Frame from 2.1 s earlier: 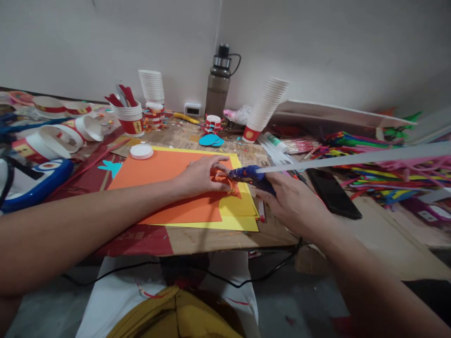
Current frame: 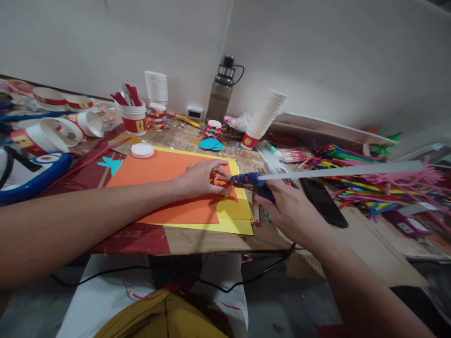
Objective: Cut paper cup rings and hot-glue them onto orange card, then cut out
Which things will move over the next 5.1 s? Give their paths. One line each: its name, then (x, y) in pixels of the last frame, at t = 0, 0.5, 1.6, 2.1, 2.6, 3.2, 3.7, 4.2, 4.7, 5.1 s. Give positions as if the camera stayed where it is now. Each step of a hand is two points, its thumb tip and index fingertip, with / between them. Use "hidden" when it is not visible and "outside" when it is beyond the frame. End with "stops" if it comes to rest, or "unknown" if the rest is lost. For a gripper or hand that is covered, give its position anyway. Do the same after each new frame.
blue hot glue gun: (252, 181) (248, 180) (247, 182) (244, 180) (252, 181) (282, 175) (282, 134) (281, 133) (275, 138) (278, 139)
left hand: (229, 193)/(229, 165) (228, 193)/(228, 164) (228, 193)/(228, 164) (229, 193)/(230, 165) (229, 193)/(228, 164) (229, 192)/(229, 165) (229, 192)/(228, 166) (228, 192)/(227, 166) (230, 191)/(229, 170) (226, 168)/(225, 160)
right hand: (258, 194)/(254, 191) (252, 191)/(249, 186) (251, 193)/(246, 186) (246, 194)/(243, 187) (255, 194)/(253, 188) (275, 189)/(276, 173) (271, 145)/(278, 141) (268, 145)/(274, 140) (263, 149)/(270, 145) (265, 149)/(272, 145)

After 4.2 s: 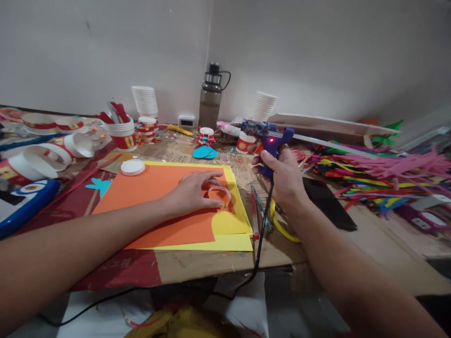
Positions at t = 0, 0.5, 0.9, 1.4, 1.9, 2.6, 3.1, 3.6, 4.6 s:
orange card sheet: (162, 201) (162, 201) (162, 201) (162, 201) (162, 201) (161, 203) (166, 203) (181, 199) (196, 224)
paper cup ring: (218, 196) (218, 196) (218, 196) (218, 196) (218, 196) (218, 196) (223, 189) (219, 158) (183, 165)
white paper cup bottom: (133, 167) (133, 167) (133, 167) (138, 165) hidden hidden hidden hidden (103, 184)
left hand: (223, 204)/(221, 175) (224, 203)/(222, 179) (217, 179)/(217, 170) (147, 173)/(146, 158) unknown

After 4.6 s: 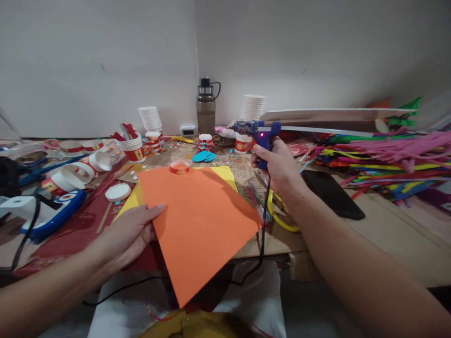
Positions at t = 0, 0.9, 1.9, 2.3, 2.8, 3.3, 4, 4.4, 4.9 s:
blue hot glue gun: (262, 133) (259, 138) (235, 91) (195, 131) (195, 154) (194, 161) stops
paper cup ring: (180, 167) (182, 174) (170, 179) stops
left hand: (168, 207)/(174, 201) (186, 186)/(180, 156) (175, 190)/(165, 166) (165, 161)/(166, 156) (161, 158)/(168, 159) (173, 179)/(171, 157) stops
right hand: (252, 146)/(258, 141) (250, 149)/(257, 144) (225, 116)/(234, 108) (193, 149)/(196, 140) (196, 167)/(196, 161) (194, 173)/(195, 164) (191, 175)/(191, 170) stops

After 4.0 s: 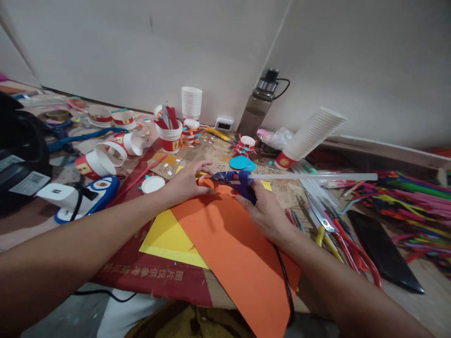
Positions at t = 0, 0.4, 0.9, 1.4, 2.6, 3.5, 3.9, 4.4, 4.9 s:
blue hot glue gun: (240, 179) (241, 179) (241, 180) (234, 179) (229, 179) stops
right hand: (239, 194)/(238, 187) (240, 194)/(241, 186) (240, 194)/(239, 184) (234, 193)/(233, 185) stops

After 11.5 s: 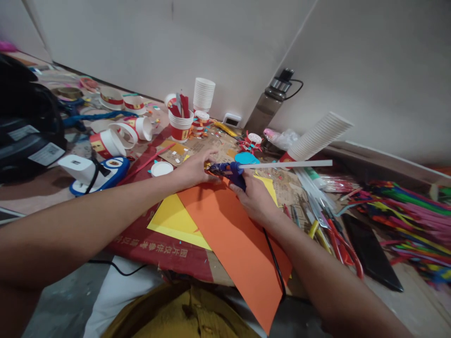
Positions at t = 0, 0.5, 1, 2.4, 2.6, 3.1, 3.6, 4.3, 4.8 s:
blue hot glue gun: (232, 172) (237, 173) (239, 173) (250, 170) (248, 171) (254, 170) (257, 169) (265, 170) (269, 169)
orange card sheet: (235, 240) (235, 240) (235, 240) (235, 240) (235, 240) (240, 237) (242, 237) (246, 240) (246, 243)
left hand: (221, 182)/(218, 150) (221, 182)/(220, 150) (220, 181)/(221, 151) (199, 180)/(195, 171) (202, 183)/(194, 173) (196, 176)/(193, 174) (205, 173)/(209, 171) (224, 162)/(225, 168) (222, 163)/(224, 165)
right hand: (232, 184)/(231, 175) (238, 185)/(237, 176) (243, 187)/(240, 176) (249, 185)/(247, 175) (247, 185)/(246, 177) (251, 183)/(251, 179) (254, 183)/(253, 173) (258, 183)/(259, 174) (262, 185)/(263, 167)

